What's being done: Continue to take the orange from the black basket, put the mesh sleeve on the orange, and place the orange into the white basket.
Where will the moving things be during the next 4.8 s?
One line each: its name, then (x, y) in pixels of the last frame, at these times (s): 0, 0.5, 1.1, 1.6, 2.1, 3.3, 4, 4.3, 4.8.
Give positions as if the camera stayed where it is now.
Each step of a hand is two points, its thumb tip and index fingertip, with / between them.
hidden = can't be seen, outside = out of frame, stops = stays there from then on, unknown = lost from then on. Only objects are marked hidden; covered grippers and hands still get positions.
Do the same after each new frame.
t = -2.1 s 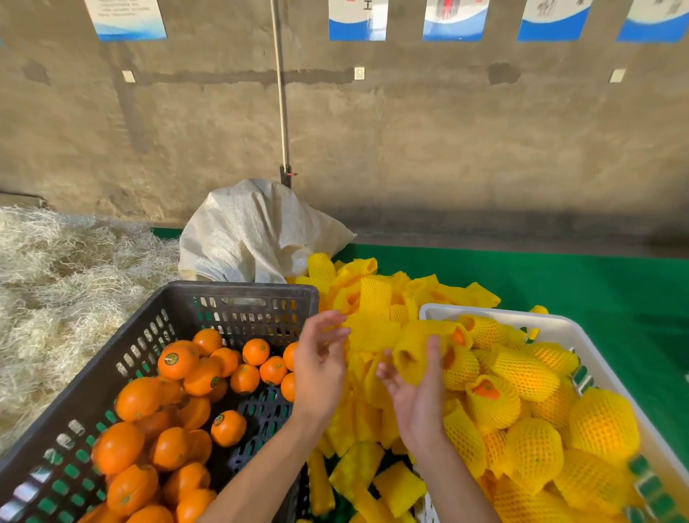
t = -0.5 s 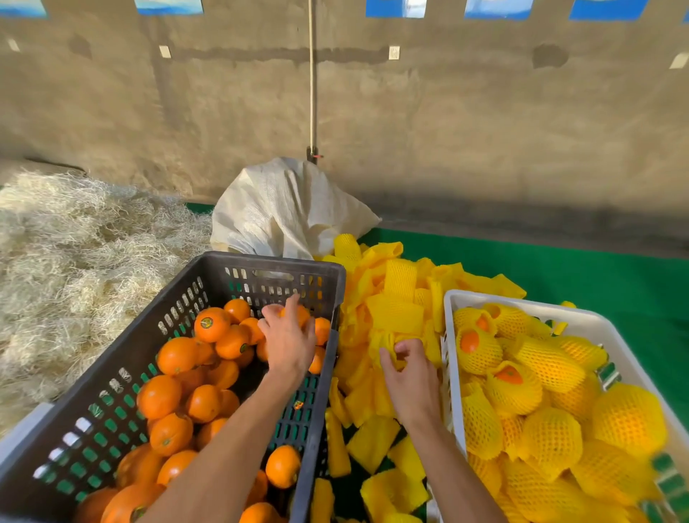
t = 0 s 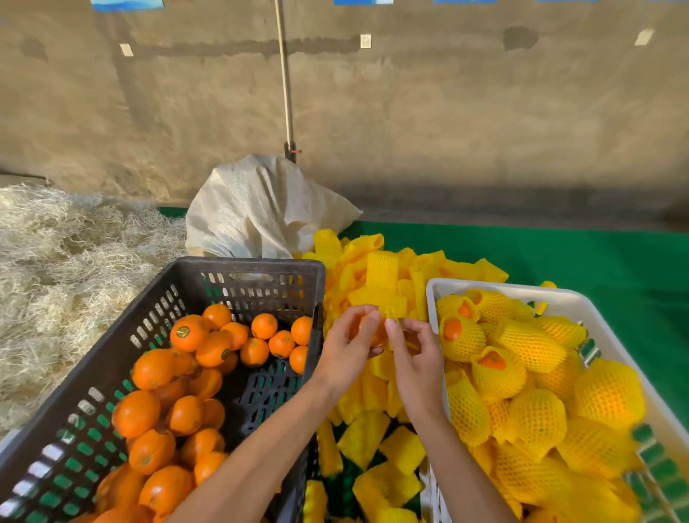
orange: (368, 329) (360, 331) (392, 348) (382, 340) (377, 338) (357, 325) (503, 328) hidden hidden
yellow mesh sleeve: (388, 334) (383, 343) (380, 367) (386, 364) (395, 341) (363, 321) (513, 334) hidden hidden
left hand: (378, 313)/(382, 311) (373, 338)/(367, 324) (394, 325)/(387, 337) (384, 318)/(373, 336) (398, 339)/(384, 317) (361, 338)/(346, 297) (326, 304)/(340, 297) (283, 322)/(293, 316) (301, 412)/(283, 404)
right hand: (393, 322)/(395, 321) (380, 344)/(381, 328) (388, 355)/(387, 361) (386, 354)/(383, 364) (399, 334)/(390, 352) (381, 328)/(376, 327) (427, 306)/(423, 299) (356, 367)/(366, 356) (348, 423)/(364, 420)

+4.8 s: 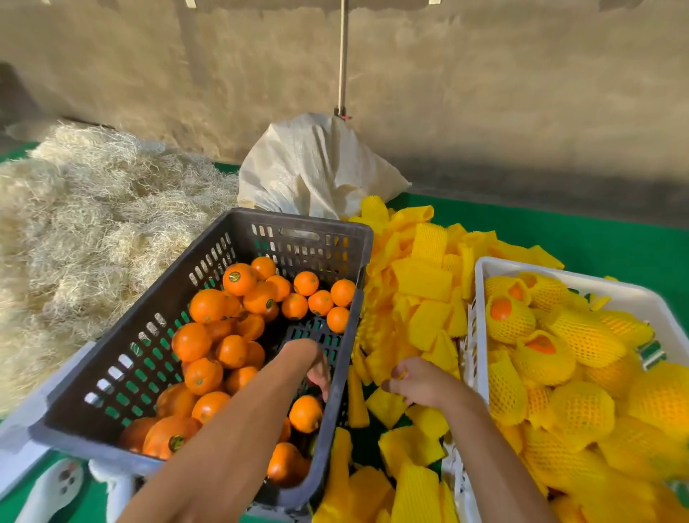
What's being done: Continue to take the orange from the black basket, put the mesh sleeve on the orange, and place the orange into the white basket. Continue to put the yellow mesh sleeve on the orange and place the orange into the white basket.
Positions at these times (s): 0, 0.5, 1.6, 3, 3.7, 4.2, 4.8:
orange: (306, 413) (323, 321) (396, 266) (413, 282) (413, 303) (412, 288) (418, 294)
yellow mesh sleeve: hidden (378, 367) (416, 280) (432, 300) (428, 322) (427, 306) (432, 293)
left hand: (336, 366)/(319, 356) (327, 316)/(307, 301) (408, 269)/(409, 244) (428, 278)/(423, 276) (440, 302)/(422, 291) (435, 294)/(407, 275) (406, 312)/(424, 265)
right hand: (381, 383)/(395, 383) (383, 381)/(380, 363) (417, 282)/(417, 270) (430, 289)/(425, 291) (434, 279)/(428, 282) (439, 284)/(441, 281) (428, 277)/(407, 288)

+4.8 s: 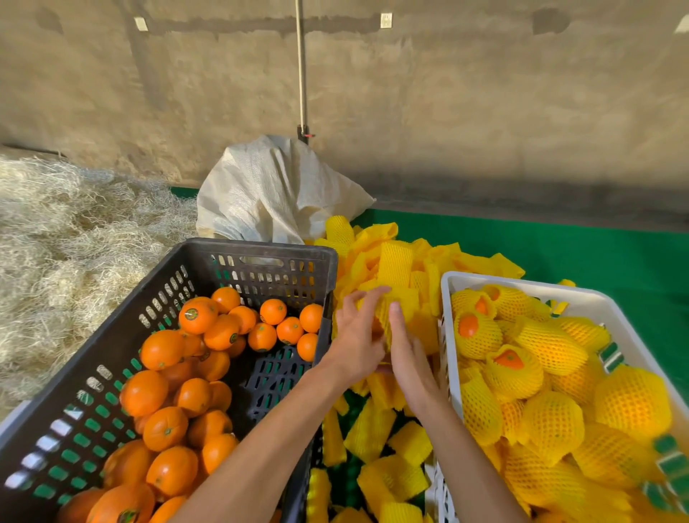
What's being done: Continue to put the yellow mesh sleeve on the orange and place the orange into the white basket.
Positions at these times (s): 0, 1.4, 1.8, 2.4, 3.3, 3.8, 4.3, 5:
orange: (385, 318) (608, 350) stops
yellow mesh sleeve: (401, 315) (613, 344) stops
orange: (222, 332) (229, 340) (297, 276) (358, 292) (399, 318) (383, 314) (379, 309) (532, 304)
yellow mesh sleeve: hidden (390, 367) (393, 335) (383, 309) (402, 342) (398, 326) (385, 311) (531, 304)
left hand: (376, 337)/(389, 288) (247, 357)/(245, 329) (321, 284)/(287, 261) (363, 284)/(353, 275) (397, 306)/(402, 305) (401, 316)/(379, 298) (375, 324)/(379, 277) (289, 376)/(276, 360)
right hand: (394, 302)/(374, 314) (383, 380)/(396, 355) (379, 344)/(390, 337) (376, 316)/(388, 291) (393, 324)/(394, 332) (415, 305)/(414, 304) (415, 296)/(393, 305) (415, 306)/(381, 307)

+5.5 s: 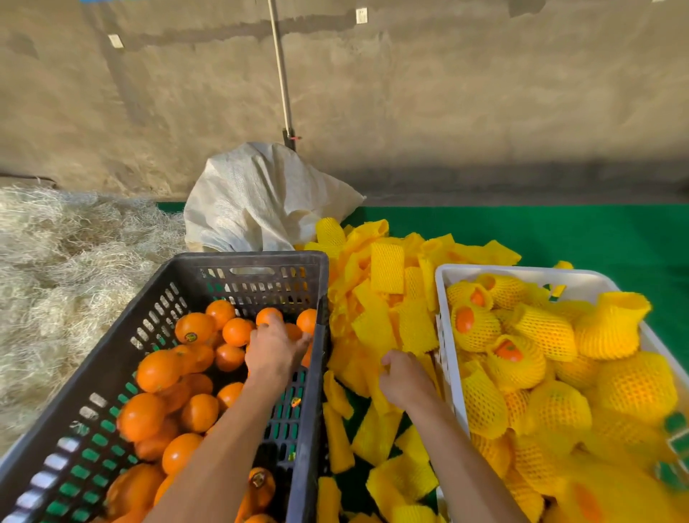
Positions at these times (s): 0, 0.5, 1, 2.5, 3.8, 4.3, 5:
orange: (270, 321) (350, 297) (343, 296) (380, 297) (371, 302) (438, 284) hidden
yellow mesh sleeve: (385, 372) (373, 335) (381, 309) (386, 326) (374, 305) (443, 290) hidden
left hand: (307, 330)/(277, 323) (366, 296)/(345, 270) (360, 306)/(331, 270) (371, 286)/(382, 289) (372, 312)/(359, 278) (342, 284)/(342, 268) (295, 380)/(293, 366)
right hand: (386, 369)/(385, 358) (366, 360)/(354, 327) (375, 307)/(392, 296) (390, 317)/(387, 310) (409, 292)/(391, 319) (465, 288)/(411, 281) (405, 325)/(428, 315)

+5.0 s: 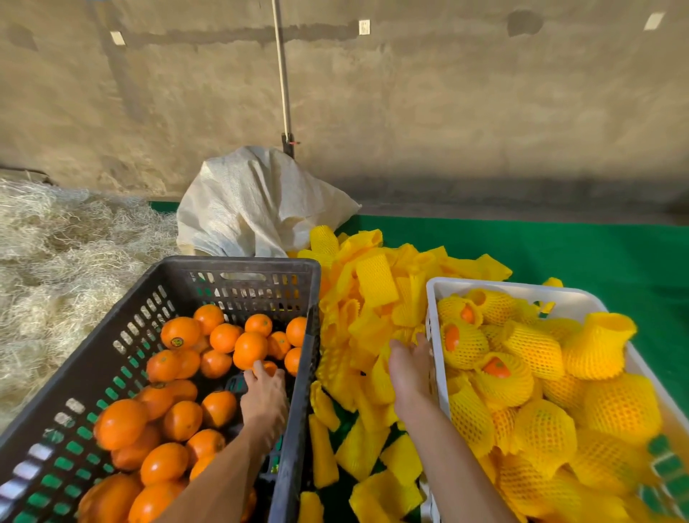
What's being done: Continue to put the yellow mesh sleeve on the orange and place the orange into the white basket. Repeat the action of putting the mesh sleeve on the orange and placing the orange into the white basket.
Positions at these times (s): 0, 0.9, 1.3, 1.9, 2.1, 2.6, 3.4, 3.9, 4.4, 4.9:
orange: hidden hidden (372, 333) (366, 315) (363, 302) (394, 318) (605, 472) hidden hidden hidden
yellow mesh sleeve: hidden hidden (370, 334) (369, 320) (367, 304) (397, 325) (615, 472) (615, 472) hidden hidden
orange: (267, 369) (267, 369) (267, 369) (267, 369) (267, 369) (267, 369) (271, 377) (275, 303) (350, 311) (346, 304)
yellow mesh sleeve: hidden hidden hidden hidden hidden hidden (379, 364) (359, 372) (376, 334) (377, 319)
left hand: (282, 389)/(280, 374) (270, 383)/(272, 365) (306, 291)/(308, 280) (373, 329)/(360, 284) (363, 311)/(348, 278) (357, 307)/(357, 287) (294, 385)/(285, 366) (300, 305)/(273, 283) (371, 307)/(362, 305) (335, 285)/(358, 303)
right hand: (395, 338)/(418, 328) (371, 416)/(371, 373) (344, 343)/(362, 320) (392, 304)/(392, 306) (408, 308)/(406, 316) (409, 303)/(389, 299) (367, 370)/(373, 358) (352, 384)/(364, 369) (384, 310)/(385, 306) (387, 310)/(386, 303)

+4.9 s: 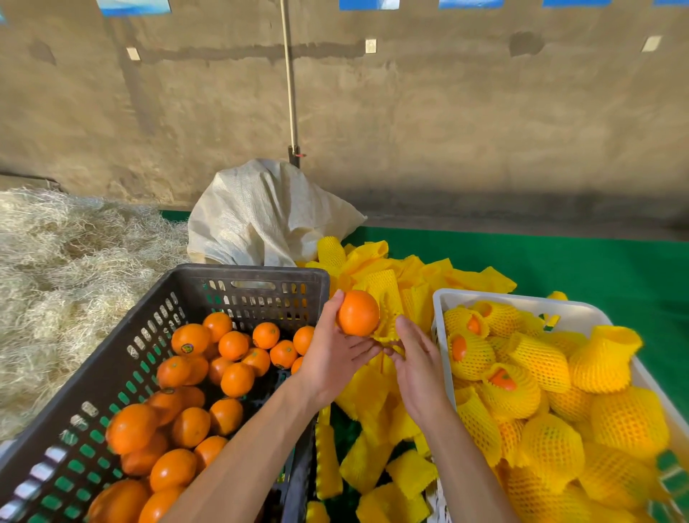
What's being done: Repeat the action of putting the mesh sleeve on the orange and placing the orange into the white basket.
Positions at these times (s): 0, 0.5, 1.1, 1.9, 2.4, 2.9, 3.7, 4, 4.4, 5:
orange: (357, 313) (368, 320) (355, 314) (389, 327) (529, 335) (510, 327) stops
yellow mesh sleeve: (385, 329) (388, 332) (365, 314) (389, 334) (538, 344) (512, 327) stops
orange: (237, 380) (237, 380) (237, 380) (237, 380) (234, 381) (245, 388) (297, 301) (348, 302) (371, 313) (369, 319)
yellow mesh sleeve: hidden hidden hidden hidden hidden (383, 367) (360, 357) (383, 328) (381, 349) (374, 350)
left hand: (346, 294)/(367, 313) (365, 303)/(373, 314) (377, 321)/(352, 299) (353, 316)/(361, 324) (283, 375)/(260, 361) (256, 396)/(250, 368) (315, 308)/(285, 284) (372, 306)/(339, 285) (368, 305)/(376, 305) (362, 301)/(369, 309)
right hand: (397, 319)/(394, 313) (405, 323)/(401, 326) (389, 334)/(389, 328) (409, 316)/(388, 317) (446, 334)/(439, 320) (373, 380)/(377, 360) (351, 363)/(345, 351) (393, 322)/(392, 305) (387, 331)/(395, 320) (381, 338)/(386, 329)

